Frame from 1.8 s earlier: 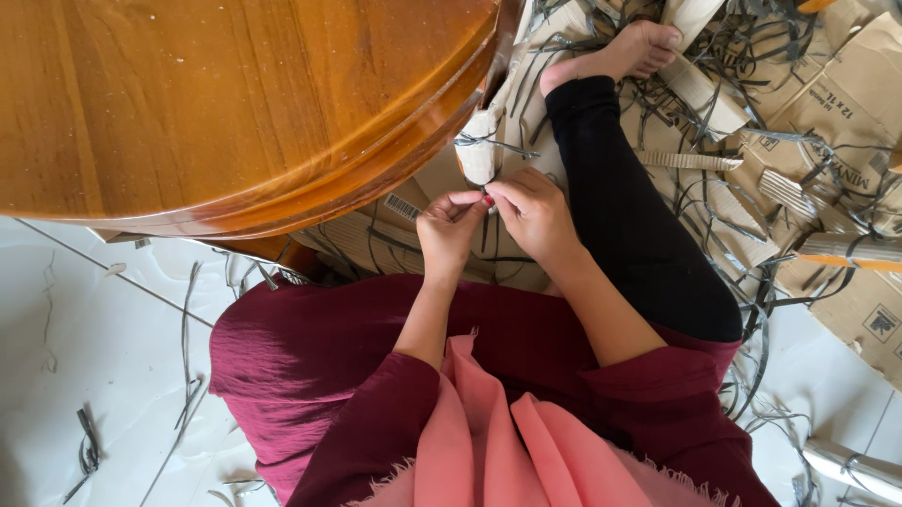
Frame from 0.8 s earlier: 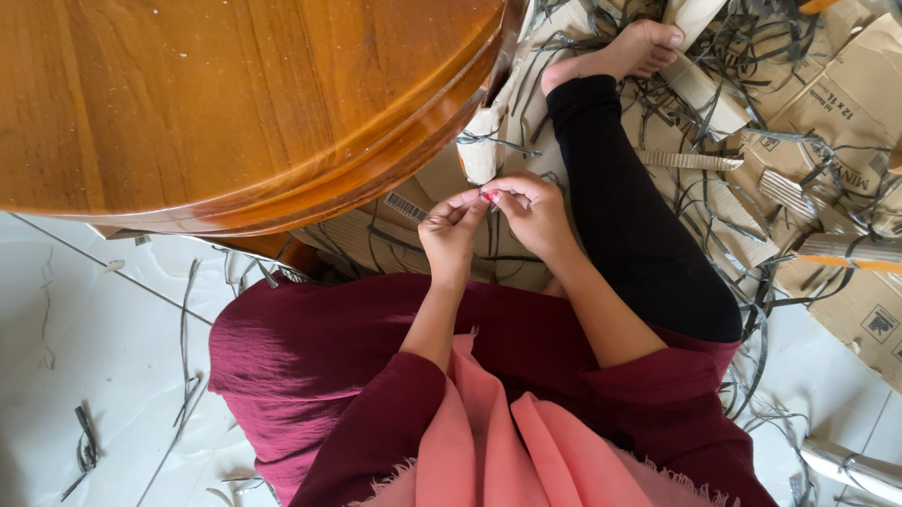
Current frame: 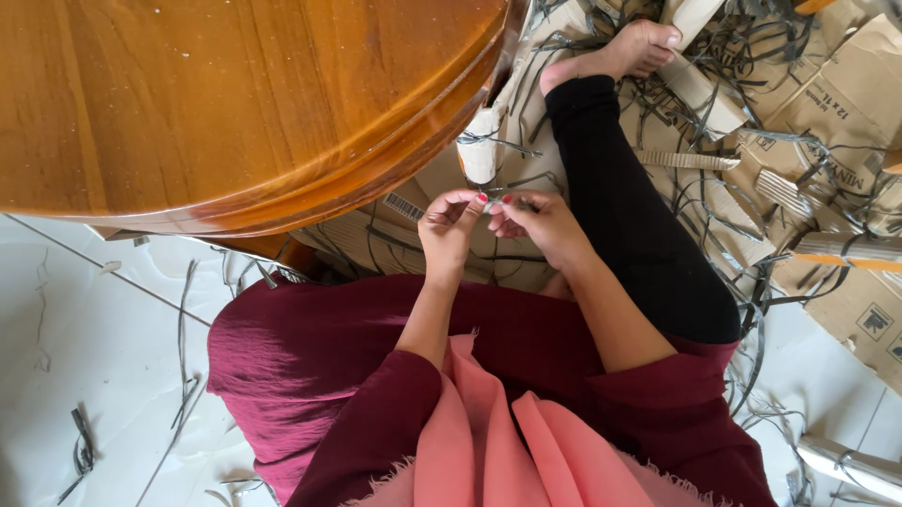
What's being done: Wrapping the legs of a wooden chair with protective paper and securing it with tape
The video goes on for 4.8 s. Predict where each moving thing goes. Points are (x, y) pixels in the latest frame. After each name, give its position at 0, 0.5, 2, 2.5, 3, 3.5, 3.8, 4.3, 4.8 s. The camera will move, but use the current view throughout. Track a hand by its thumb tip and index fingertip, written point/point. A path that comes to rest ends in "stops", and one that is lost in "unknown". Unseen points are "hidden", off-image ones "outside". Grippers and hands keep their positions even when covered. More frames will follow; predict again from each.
long grey plastic twine strip: hidden hidden (440, 247) (445, 241) (506, 224) (477, 238) (510, 236) (557, 248) (565, 254)
left hand: (484, 195)/(476, 191) (478, 193)/(475, 194) (503, 308)/(513, 299) (504, 312)/(512, 303) (500, 276)/(500, 255) (512, 251)/(520, 255) (514, 276)/(510, 277) (569, 262)/(555, 249) (573, 263)/(569, 257)
right hand: (498, 207)/(494, 207) (501, 202)/(498, 203) (492, 249)/(500, 245) (496, 252)/(493, 248) (546, 245)/(538, 242) (529, 253)/(531, 246) (508, 263)/(518, 257) (559, 255)/(565, 273) (568, 267)/(565, 278)

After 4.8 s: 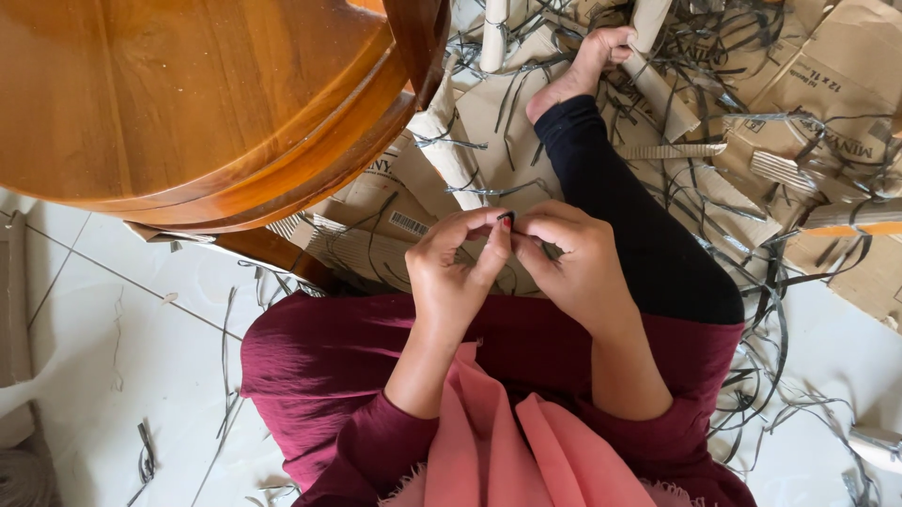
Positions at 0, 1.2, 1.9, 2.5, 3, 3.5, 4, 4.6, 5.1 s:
long grey plastic twine strip: (509, 218) (524, 227) (533, 225) (519, 226) (518, 217) (518, 217) (520, 216) (524, 214) (528, 217)
left hand: (506, 219)/(502, 215) (511, 225)/(500, 210) (528, 239)/(505, 208) (517, 226)/(500, 202) (513, 221)/(502, 207) (515, 218)/(503, 204) (516, 218)/(505, 200) (524, 232)/(498, 193) (524, 230)/(492, 182)
right hand: (513, 230)/(510, 238) (533, 214)/(530, 220) (539, 211)/(535, 209) (535, 216)/(542, 212) (524, 222)/(530, 218) stops

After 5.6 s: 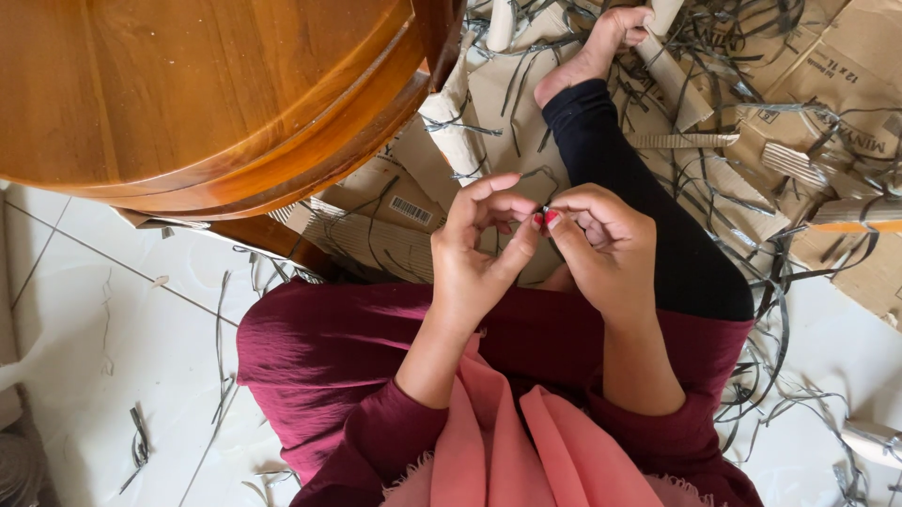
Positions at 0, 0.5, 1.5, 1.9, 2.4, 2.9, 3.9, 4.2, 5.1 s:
long grey plastic twine strip: (543, 214) (542, 216) (538, 215) (545, 210) (538, 222) (531, 209) (466, 222) (493, 219) (655, 179)
left hand: (537, 221)/(513, 175) (532, 217)/(509, 176) (533, 215)/(506, 172) (515, 210)/(530, 209) (523, 213)/(520, 200) (495, 201)/(489, 172) (514, 243)/(509, 231) (510, 268)/(490, 230) (445, 263)/(461, 271)
right hand: (552, 211)/(550, 216) (551, 211)/(549, 217) (547, 212)/(546, 215) (553, 208)/(551, 209) (544, 217)/(547, 222) (566, 197)/(568, 198) (533, 231)/(533, 193) (542, 231)/(550, 225) (728, 146)/(693, 170)

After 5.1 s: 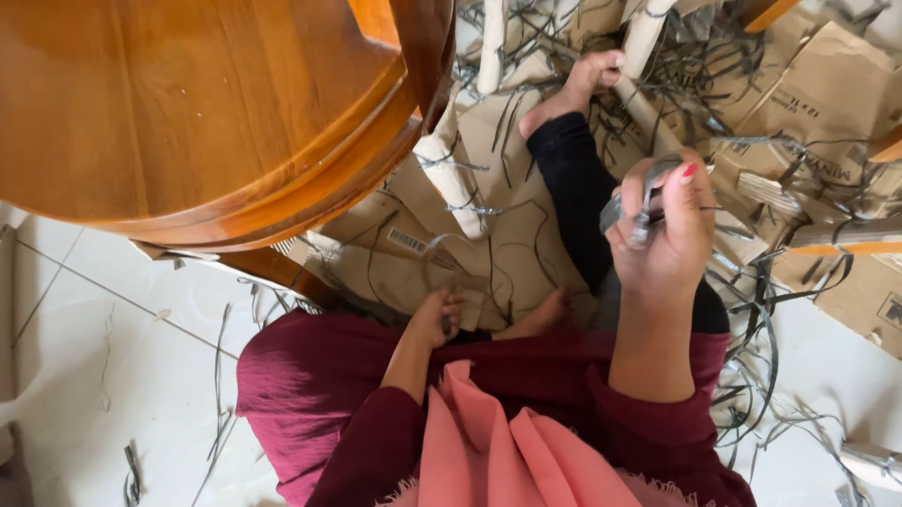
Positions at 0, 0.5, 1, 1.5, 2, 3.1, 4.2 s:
long grey plastic twine strip: (634, 204) (499, 186) (498, 217) (505, 216) (511, 225) (533, 240) (542, 230)
left hand: (442, 290)/(457, 297) (488, 244)/(489, 231) (510, 217)/(512, 223) (525, 224)/(519, 227) (522, 239)/(511, 242) (533, 238)/(533, 247) (539, 227)/(537, 222)
right hand: (688, 170)/(660, 192) (530, 213)/(531, 237) (534, 249)/(530, 230) (538, 249)/(536, 234) (534, 235)/(534, 225) (550, 240)/(544, 241) (557, 243)/(553, 243)

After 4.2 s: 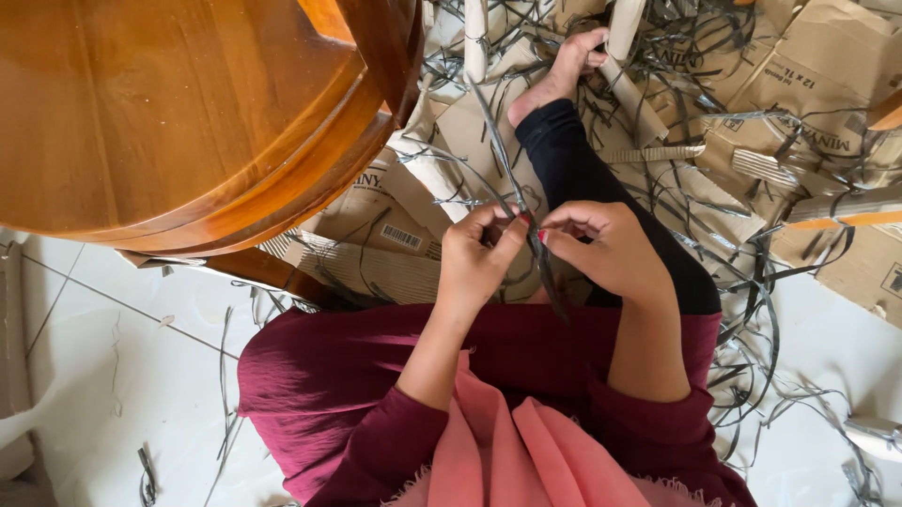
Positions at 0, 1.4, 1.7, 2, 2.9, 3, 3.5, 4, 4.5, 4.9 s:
long grey plastic twine strip: (527, 223) (507, 202) (514, 208) (527, 226) (494, 222) (497, 225) (508, 222) (513, 218) (503, 225) (496, 224)
left hand: (524, 220)/(522, 215) (503, 206)/(495, 204) (515, 219)/(500, 207) (524, 262)/(512, 238) (518, 242)/(501, 236) (517, 240)/(499, 236) (521, 238)/(507, 232) (516, 244)/(506, 236) (500, 245)/(499, 231) (468, 248)/(478, 251)
right hand: (543, 235)/(539, 236) (512, 254)/(512, 247) (518, 247)/(517, 242) (528, 239)/(529, 236) (527, 261)/(523, 243) (524, 261)/(521, 249) (525, 243)/(525, 239) (523, 250)/(524, 246) (530, 225)/(530, 224) (562, 193)/(560, 198)

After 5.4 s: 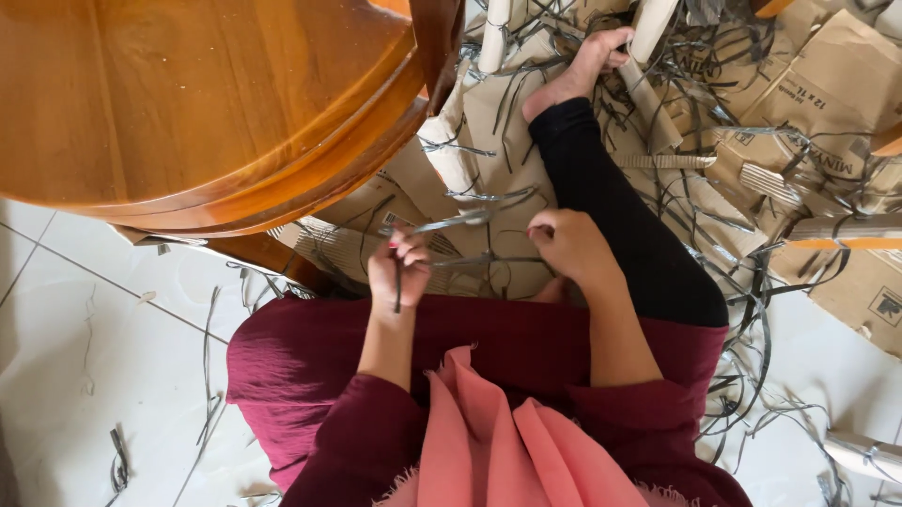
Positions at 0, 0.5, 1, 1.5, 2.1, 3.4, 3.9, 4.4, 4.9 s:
long grey plastic twine strip: (444, 225) (435, 261) (426, 262) (442, 253) (454, 264) (468, 261) (487, 252) (488, 253) (481, 251)
left hand: (403, 238)/(394, 227) (420, 250)/(423, 252) (459, 295)/(420, 270) (443, 252)/(435, 229) (446, 217)/(431, 185) (464, 253)/(469, 257) (485, 228)/(496, 218) (487, 233)/(496, 225) (475, 226)/(471, 220)
right hand: (532, 230)/(527, 228) (517, 201)/(513, 199) (565, 169)/(569, 168) (574, 130)/(571, 130) (499, 155)/(494, 156) (476, 224)/(489, 197) (490, 225)/(493, 221) (503, 224)/(493, 219) (487, 228)/(482, 229)

